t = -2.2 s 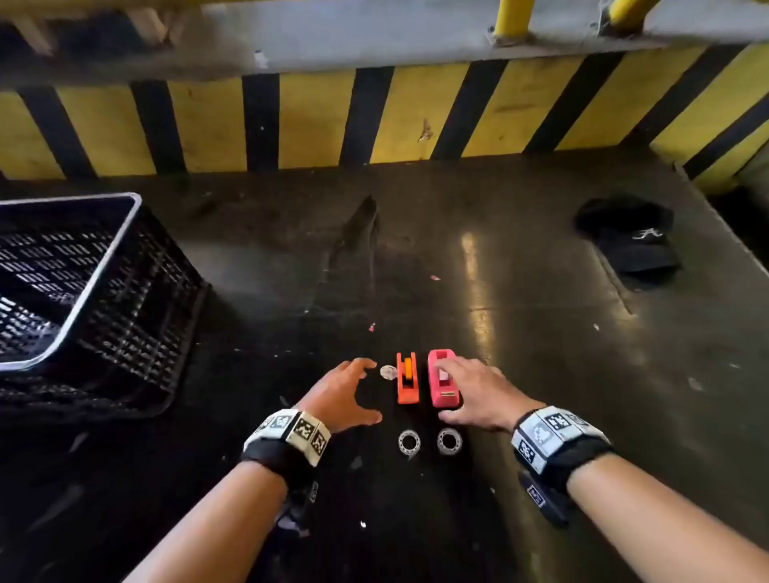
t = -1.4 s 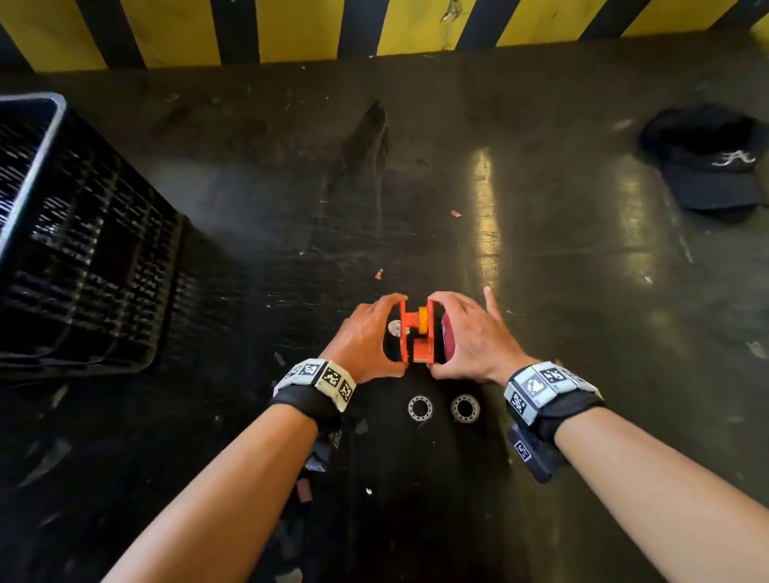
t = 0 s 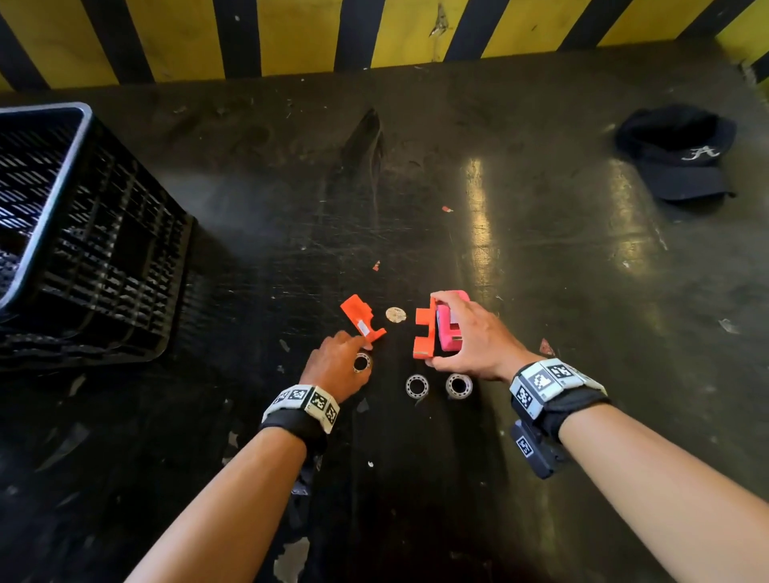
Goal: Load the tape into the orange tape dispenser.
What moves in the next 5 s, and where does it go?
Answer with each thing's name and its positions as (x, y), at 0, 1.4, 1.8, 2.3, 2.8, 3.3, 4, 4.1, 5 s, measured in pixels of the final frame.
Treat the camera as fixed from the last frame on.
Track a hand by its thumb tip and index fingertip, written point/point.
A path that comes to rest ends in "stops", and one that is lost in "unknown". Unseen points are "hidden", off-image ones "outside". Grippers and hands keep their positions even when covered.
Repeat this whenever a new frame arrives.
orange tape dispenser: (425, 331) (426, 349) (423, 320) (428, 309) (438, 322) (438, 316) (433, 314) (429, 322) (429, 325)
orange dispenser side plate: (362, 319) (362, 319) (365, 315) (386, 327) (399, 324) (419, 304) (425, 311) (419, 317) (417, 333)
clear bearing-like tape roll: (417, 386) (421, 326) (421, 302) (426, 293) (434, 304) (437, 299) (433, 295) (429, 303) (430, 304)
left hand: (369, 371)/(370, 342) (421, 338)/(423, 316) (376, 327)/(358, 282) (388, 328)/(361, 281) (415, 346)/(388, 297) (424, 335)/(414, 282) (423, 304)/(415, 267) (415, 295)/(416, 267) (429, 315)/(429, 313)
right hand: (427, 364)/(434, 297) (427, 375)/(426, 309) (426, 346)/(424, 291) (429, 333)/(428, 286) (438, 345)/(435, 294) (445, 336)/(437, 288) (439, 343)/(433, 286) (435, 348)/(429, 292) (427, 352)/(434, 291)

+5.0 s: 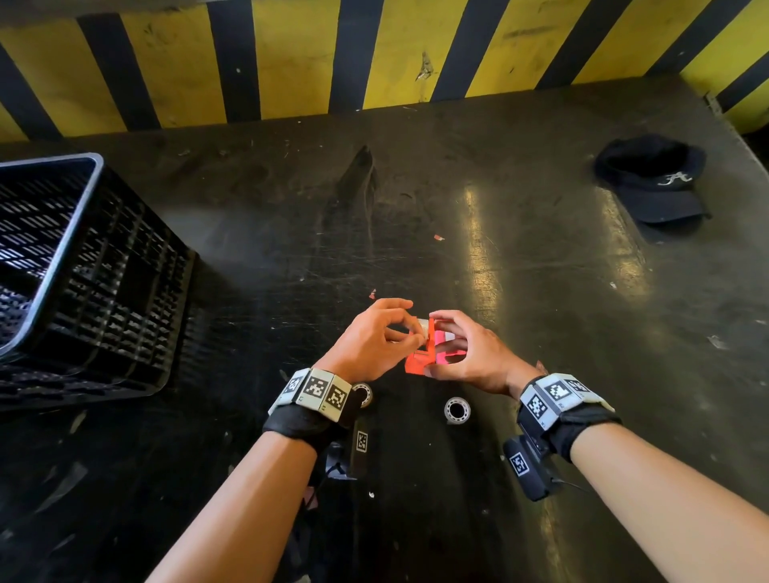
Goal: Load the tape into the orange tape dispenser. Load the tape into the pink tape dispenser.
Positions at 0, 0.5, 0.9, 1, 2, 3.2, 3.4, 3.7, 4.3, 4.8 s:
orange tape dispenser: (423, 351) (424, 347) (421, 349) (421, 350) (409, 330) hidden hidden (425, 335) stops
orange dispenser side plate: (410, 359) (413, 345) (413, 345) (413, 346) (402, 337) hidden hidden hidden hidden (406, 334)
white bearing-like tape roll: hidden hidden hidden hidden hidden (450, 332) (451, 331) (427, 324) (421, 341) (423, 357)
small clear plastic spindle: hidden hidden hidden hidden hidden hidden hidden (414, 327) (409, 340) (433, 357)
left hand: (423, 341)/(423, 340) (421, 374)/(424, 366) (422, 348)/(422, 310) (424, 358)/(424, 307) (416, 370)/(408, 297) (451, 348)/(451, 317) (454, 345)/(450, 317) (430, 337)/(429, 310) (423, 358)/(421, 329) (425, 373)/(423, 346)
right hand: (422, 378)/(428, 317) (425, 377)/(431, 322) (428, 377)/(430, 321) (429, 377)/(431, 321) (416, 368)/(421, 309) (450, 376)/(453, 306) (457, 378)/(456, 309) (458, 373)/(452, 308) (431, 344)/(434, 338) (436, 359)/(440, 359)

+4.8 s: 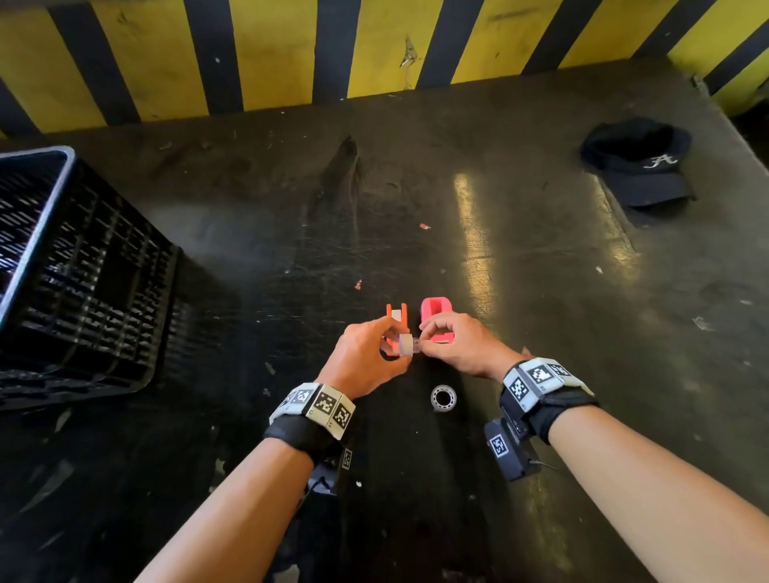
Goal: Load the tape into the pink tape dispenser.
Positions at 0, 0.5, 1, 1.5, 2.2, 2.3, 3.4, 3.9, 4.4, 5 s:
clear bearing-like tape roll: (443, 398) (443, 398) (435, 376) (428, 356) (434, 356) (434, 356) (437, 310) (433, 320) stops
white bearing-like tape roll: (406, 345) (404, 366) (402, 385) (400, 403) stops
small clear plastic spindle: (417, 345) (452, 365) (472, 370) (439, 355) (442, 357) (442, 356) hidden hidden hidden hidden
left hand: (408, 361)/(406, 334) (420, 408)/(429, 372) (432, 392)/(440, 362) (430, 373)/(425, 347) (436, 372)/(429, 345) (436, 372)/(429, 346) (434, 324)/(436, 293) (434, 338)/(422, 299) (437, 325)/(435, 315) (432, 357)/(432, 352)
right hand: (420, 347)/(424, 347) (456, 365)/(458, 367) (473, 373)/(480, 377) (438, 355)/(438, 359) (437, 359)/(438, 361) (437, 360)/(438, 361) (438, 366)/(438, 293) (431, 371)/(433, 306) stops

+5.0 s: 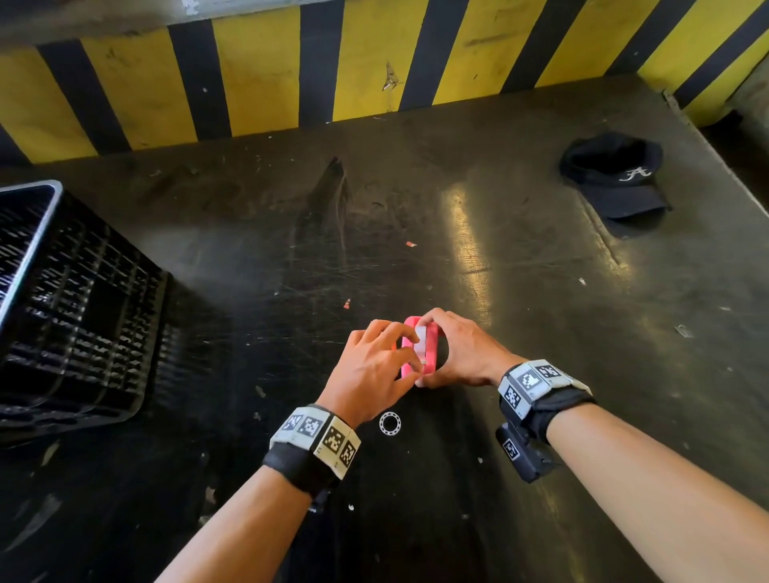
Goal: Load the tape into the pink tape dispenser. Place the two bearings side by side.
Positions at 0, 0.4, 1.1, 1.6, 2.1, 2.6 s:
yellowish bearing-like tape roll: hidden hidden hidden (339, 410) (320, 392) (303, 347)
white bearing-like tape roll: (389, 423) (389, 423) (389, 423) (387, 424) (367, 397) (342, 350)
left hand: (418, 376)/(418, 370) (396, 372)/(415, 373) (351, 383)/(359, 377) (354, 434)/(354, 392) (329, 404)/(332, 377) (313, 353)/(308, 331)
right hand: (416, 385)/(420, 329) (421, 386)/(419, 312) (425, 378)/(419, 312) (391, 426)/(390, 403) (373, 415)/(368, 396) (340, 358)/(344, 334)

